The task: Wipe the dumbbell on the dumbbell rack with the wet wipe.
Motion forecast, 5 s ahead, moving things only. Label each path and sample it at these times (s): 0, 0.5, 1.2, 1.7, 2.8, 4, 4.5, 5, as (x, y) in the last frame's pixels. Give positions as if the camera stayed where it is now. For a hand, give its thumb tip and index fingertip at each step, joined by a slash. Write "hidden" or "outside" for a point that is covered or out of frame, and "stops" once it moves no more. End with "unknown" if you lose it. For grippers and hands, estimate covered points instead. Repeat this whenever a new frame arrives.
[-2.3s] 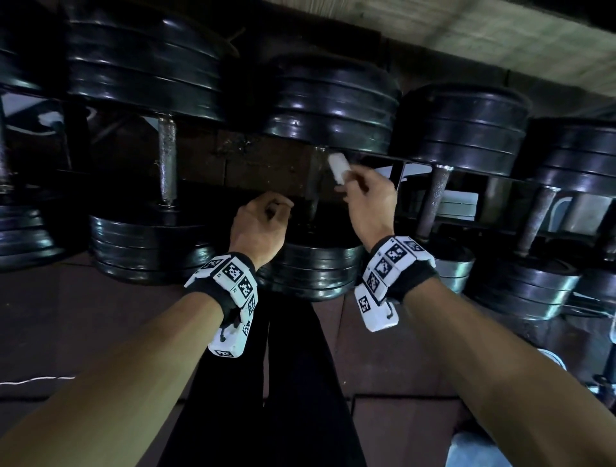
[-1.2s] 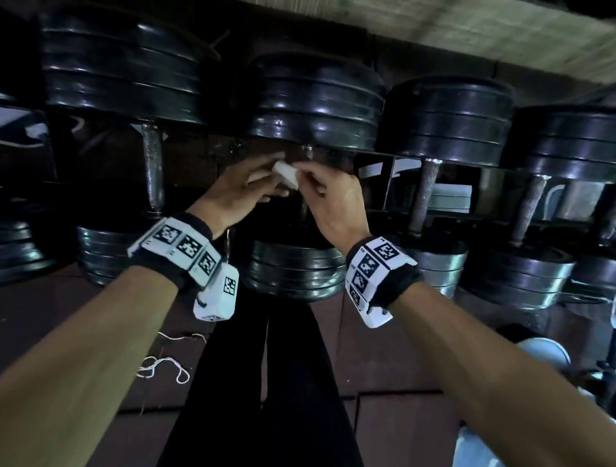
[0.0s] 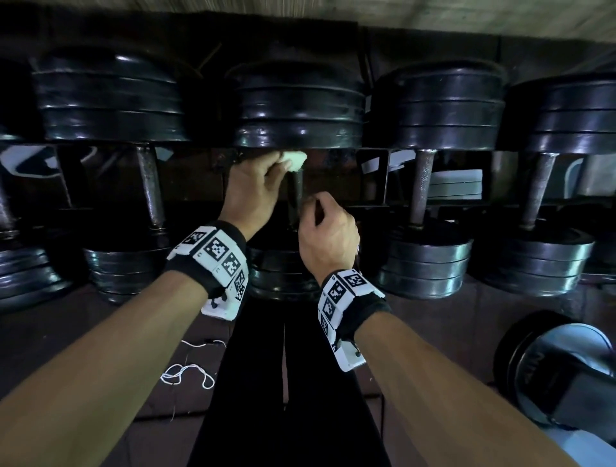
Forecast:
white folded wet wipe: (294, 160) (303, 153) (266, 160) (319, 170) (288, 160) (287, 180) (314, 208) (311, 203)
left hand: (287, 159)/(284, 173) (286, 152)/(290, 156) (267, 157)/(266, 175) (307, 175)/(305, 169) (192, 220)/(192, 211) (192, 222)/(188, 217) stops
right hand: (310, 201)/(307, 212) (309, 201)/(311, 217) (306, 202)/(308, 218) (315, 194)/(323, 177) (306, 166)/(299, 165) (311, 190)/(300, 195) (310, 205)/(306, 206) (303, 209)/(301, 211)

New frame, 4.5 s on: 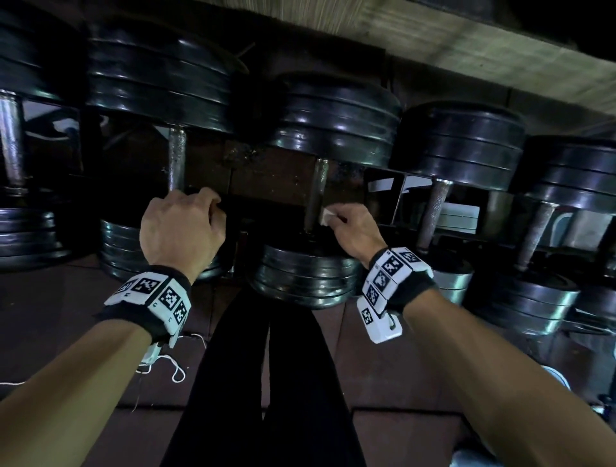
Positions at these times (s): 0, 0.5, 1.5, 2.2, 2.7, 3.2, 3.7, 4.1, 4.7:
white folded wet wipe: (328, 216) (326, 211) (331, 179) (311, 228) (308, 216) (315, 214) (309, 193) (305, 178) (315, 184)
left hand: (213, 212)/(208, 206) (214, 213)/(207, 207) (214, 211)/(209, 206) (215, 209)/(210, 204) (216, 208)/(213, 204) (308, 216)/(305, 212) (307, 202)/(310, 199) (305, 188)/(303, 193) (300, 214)/(303, 220)
right hand: (326, 213)/(320, 213) (318, 215)/(315, 217) (330, 186)/(324, 185) (315, 233)/(304, 218) (306, 220)/(299, 218) (338, 222)/(336, 210) (438, 239)/(430, 241) (437, 241)/(430, 245) (435, 242)/(430, 247)

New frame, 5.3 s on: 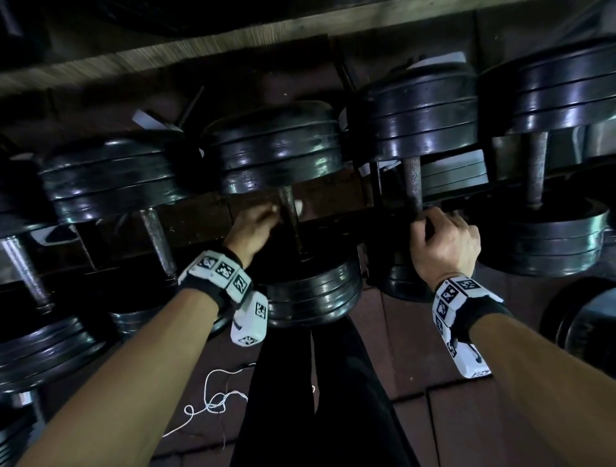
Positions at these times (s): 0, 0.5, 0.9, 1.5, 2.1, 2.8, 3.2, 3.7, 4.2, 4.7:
white folded wet wipe: (297, 207) (271, 202) (294, 203) (280, 240) (309, 240) (347, 240) (433, 219) (426, 224) (419, 229) (426, 224)
left hand: (282, 211)/(288, 211) (274, 200)/(280, 196) (278, 210)/(283, 203) (291, 237)/(293, 241) (282, 212)/(287, 209) (349, 243)/(353, 235) (410, 229)/(407, 225) (341, 241)/(329, 253) (338, 241)/(331, 257) (336, 242)/(329, 256)
right hand: (422, 220)/(422, 227) (423, 219)/(421, 227) (422, 219)/(420, 225) (423, 220)/(422, 226) (422, 222)/(421, 229) (416, 225)/(416, 224) (444, 214)/(439, 217) (427, 218)/(429, 223) (427, 232)/(421, 231) (430, 211)/(428, 212)

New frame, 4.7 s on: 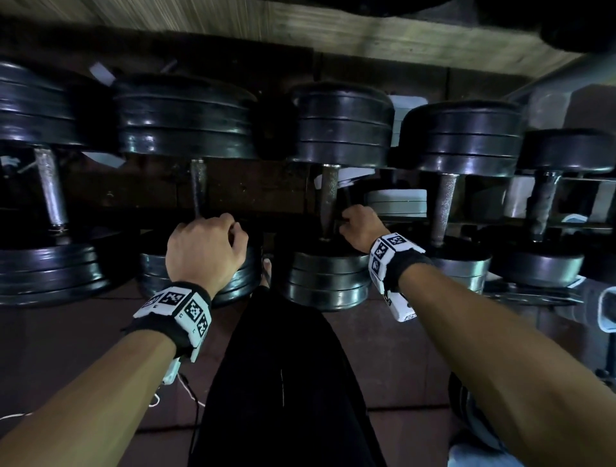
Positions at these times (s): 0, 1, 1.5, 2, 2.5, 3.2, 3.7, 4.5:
white folded wet wipe: (333, 235) (351, 230) (332, 241) (322, 232) (317, 231) (310, 229) (325, 210) (350, 179)
left hand: (234, 230)/(224, 242) (235, 229)/(227, 241) (276, 233)/(270, 226) (325, 235)/(321, 234) (316, 229)/(312, 240) (311, 227)/(314, 238) (313, 232)/(317, 236) (305, 226)/(315, 222)
right hand: (345, 226)/(345, 227) (345, 230)/(357, 237) (333, 240)/(329, 241) (334, 234)/(333, 219) (351, 226)/(339, 224) (347, 234)/(335, 231) (346, 234)/(334, 230) (347, 180)/(344, 184)

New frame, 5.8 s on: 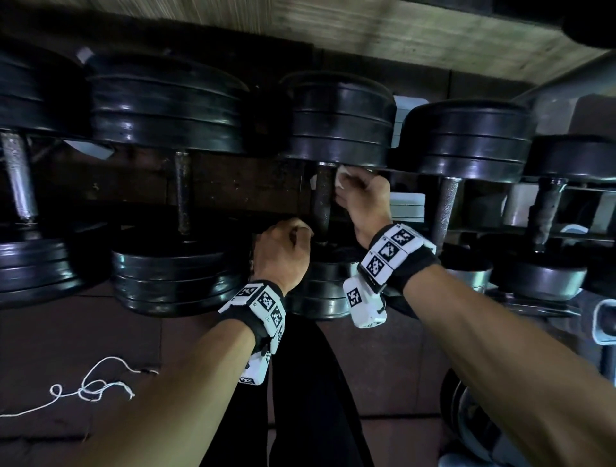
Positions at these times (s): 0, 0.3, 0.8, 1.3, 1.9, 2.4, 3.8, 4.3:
white folded wet wipe: (341, 176) (335, 175) (337, 176) (339, 177) (319, 205) (303, 171) (314, 173) (306, 176)
left hand: (302, 228)/(314, 237) (303, 228)/(314, 235) (301, 230)/(314, 237) (303, 229)/(314, 239) (309, 208)/(313, 206) (304, 171)/(312, 170) (315, 170)/(317, 180) (292, 170)/(295, 175)
right hand: (340, 177)/(335, 171) (333, 182)/(324, 174) (336, 186)/(330, 190) (340, 172)/(334, 172) (330, 205)/(327, 197) (346, 223)/(340, 220) (345, 233)/(332, 237) (347, 232)/(333, 236)

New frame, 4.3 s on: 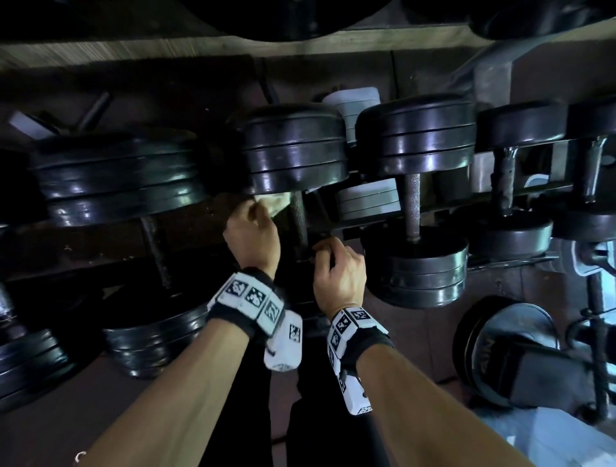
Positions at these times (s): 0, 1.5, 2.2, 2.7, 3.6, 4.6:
white folded wet wipe: (274, 202) (309, 243) (309, 188) (312, 210) hidden (312, 238)
left hand: (259, 200)/(263, 203) (299, 246)/(296, 240) (215, 270)/(205, 283) (213, 275)/(205, 293) stops
right hand: (326, 248)/(314, 253) (315, 244)/(314, 242) (310, 198)/(298, 196) (311, 213)/(301, 207) (312, 220)/(303, 215) (312, 242)/(311, 251)

